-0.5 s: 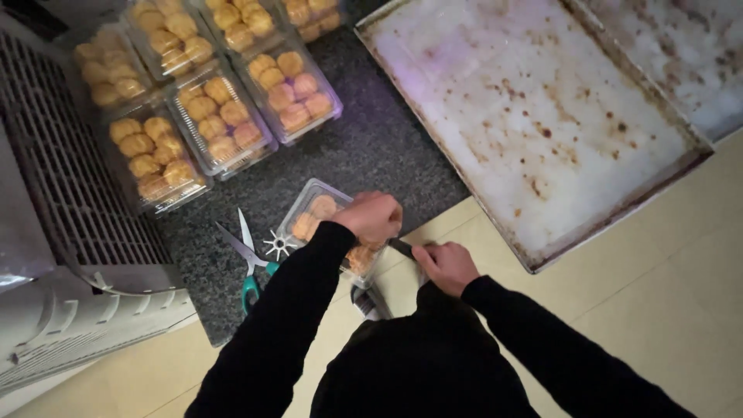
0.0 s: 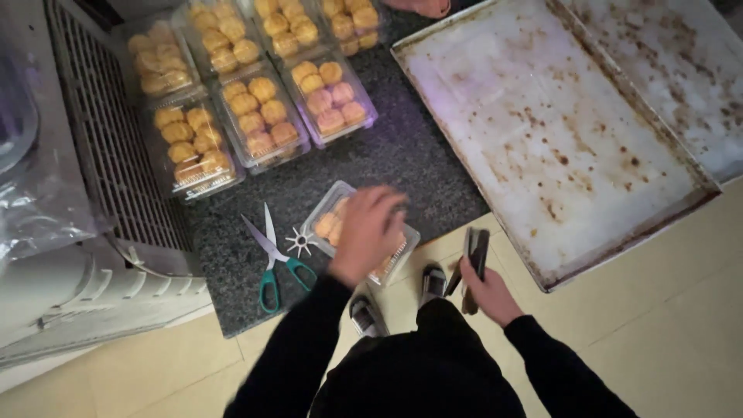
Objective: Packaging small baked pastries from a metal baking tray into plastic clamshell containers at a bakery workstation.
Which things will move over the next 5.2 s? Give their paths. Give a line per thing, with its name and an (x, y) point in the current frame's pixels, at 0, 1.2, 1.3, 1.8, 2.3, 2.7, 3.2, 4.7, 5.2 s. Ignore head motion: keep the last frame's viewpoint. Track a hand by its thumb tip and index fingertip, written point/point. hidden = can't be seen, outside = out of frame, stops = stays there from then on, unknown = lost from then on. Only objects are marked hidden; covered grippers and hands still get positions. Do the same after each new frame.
clear clamshell box of pastries: (358, 233) (376, 242) (401, 233) (422, 100) (393, 84) (386, 74) (385, 87) stops
black stapler: (470, 267) (523, 187) (522, 186) (536, 150) (552, 112) (565, 79) stops
stained metal baking tray: (555, 137) (555, 137) (555, 137) (555, 137) (555, 137) (555, 137) (555, 137) (679, 93) (664, 73)
empty clear clamshell container: hidden hidden hidden hidden hidden (494, 68) (547, 91) outside outside
left hand: (401, 216)/(405, 200) (369, 272)/(360, 268) (386, 263)/(377, 262) (412, 144)/(403, 140) (424, 216)/(412, 199) (412, 110)/(413, 90) (472, 207)/(465, 183) (659, 196)/(653, 205) (659, 154)/(614, 147)
right hand: (462, 255)/(461, 293) (515, 196)/(541, 187) (516, 193)/(538, 177) (444, 108)/(443, 96) (428, 84)/(427, 67) (542, 78)/(559, 67) (603, 81)/(604, 88) outside outside

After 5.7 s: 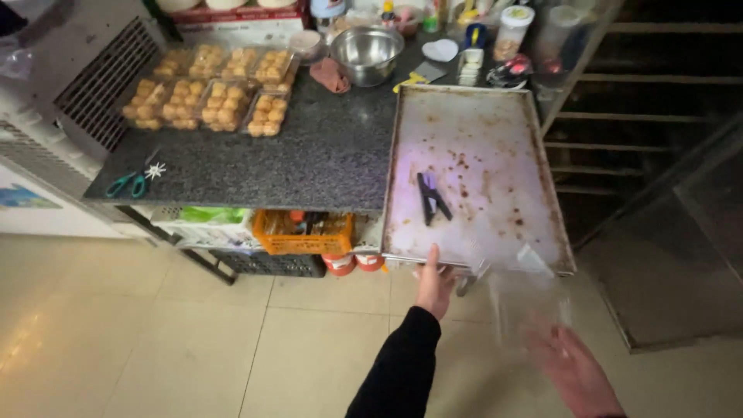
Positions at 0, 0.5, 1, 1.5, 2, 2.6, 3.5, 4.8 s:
black stapler: (431, 197) (431, 197) (431, 197) (431, 197) (431, 197) (431, 197) (431, 197) (188, 156)
stained metal baking tray: (471, 172) (405, 208) (404, 162) (392, 160) (406, 158) stops
empty clear clamshell container: (522, 296) (586, 321) (518, 334) (460, 281) (441, 241) (434, 245) (435, 242) hidden
left hand: (435, 247)/(433, 251) (327, 278)/(329, 281) (348, 242)/(345, 229) (364, 262)/(362, 240) (367, 387)/(362, 365) (414, 332)/(415, 311) (277, 236)/(275, 227) (193, 168)/(181, 158)
right hand: (562, 331)/(536, 321) (627, 382)/(610, 380) (566, 378)/(552, 385) (501, 308)/(494, 317) (423, 270)/(419, 275) (451, 251)/(450, 265) (428, 245)/(422, 248) (258, 149)/(262, 171)

